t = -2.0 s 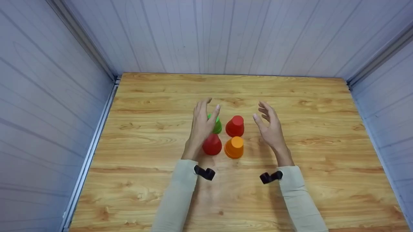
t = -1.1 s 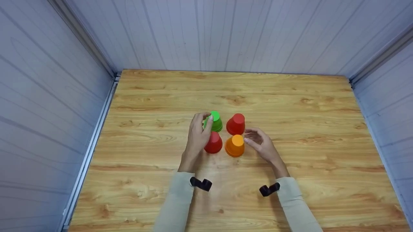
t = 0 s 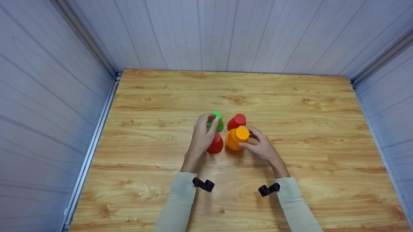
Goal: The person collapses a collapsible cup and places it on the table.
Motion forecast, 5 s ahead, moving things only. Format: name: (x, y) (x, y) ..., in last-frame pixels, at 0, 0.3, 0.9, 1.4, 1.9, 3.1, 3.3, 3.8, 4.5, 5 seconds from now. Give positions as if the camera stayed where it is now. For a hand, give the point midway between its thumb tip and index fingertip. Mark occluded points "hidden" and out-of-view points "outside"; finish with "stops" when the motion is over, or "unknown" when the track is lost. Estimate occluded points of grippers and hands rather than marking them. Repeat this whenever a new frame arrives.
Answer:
orange collapsible cup: (237, 139) (238, 133) (237, 128) (235, 126) (235, 129) (233, 133) (233, 131) (233, 126) (234, 120) (235, 121)
left hand: (215, 116) (221, 119) (225, 121) (223, 120) (226, 121) (224, 127) (223, 126) (223, 122) stops
right hand: (238, 134) (239, 129) (238, 126) (243, 124) (242, 122) (238, 127) (238, 125) (239, 123) stops

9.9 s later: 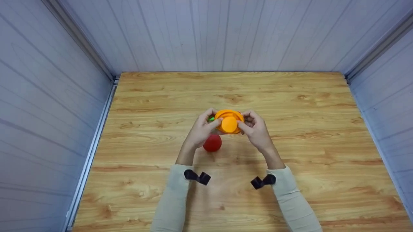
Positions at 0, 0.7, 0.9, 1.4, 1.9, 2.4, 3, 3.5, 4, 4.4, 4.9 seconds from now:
orange collapsible cup: (229, 122) (232, 122) (232, 122) (232, 122) (232, 122) (237, 126) (235, 127) (235, 127) (232, 125) stops
left hand: (222, 117) (224, 120) (225, 120) (224, 119) (224, 120) (229, 122) (228, 123) (225, 122) (223, 120) (223, 119) (227, 120)

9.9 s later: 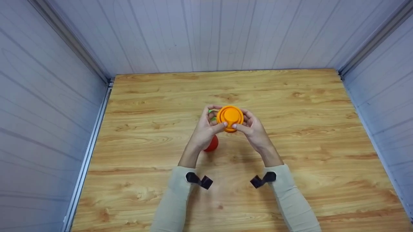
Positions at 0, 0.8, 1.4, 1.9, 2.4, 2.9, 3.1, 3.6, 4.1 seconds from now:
orange collapsible cup: (230, 119) (229, 118) (228, 118) (228, 118) (230, 118) (230, 118) (232, 118) (236, 119) (246, 121)
left hand: (223, 114) (220, 114) (222, 114) (219, 114) (219, 115) (218, 112) (220, 113) (224, 114) (236, 120)
right hand: (231, 116) (230, 115) (231, 115) (235, 115) (236, 116) (237, 117) (239, 116) (245, 115) (255, 118)

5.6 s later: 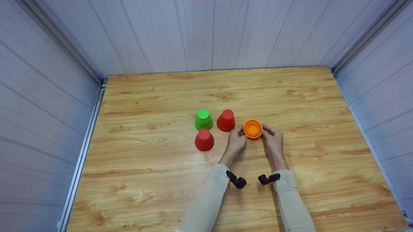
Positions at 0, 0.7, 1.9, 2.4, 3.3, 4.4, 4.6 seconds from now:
red collapsible cup: (205, 140) (205, 140) (205, 140) (205, 139) (219, 132) (226, 137) (227, 139)
left hand: (243, 130) (243, 131) (202, 122) (205, 132) (218, 126) stops
right hand: (260, 125) (260, 126) (250, 119) (249, 120) (232, 123) (232, 128) (230, 127)

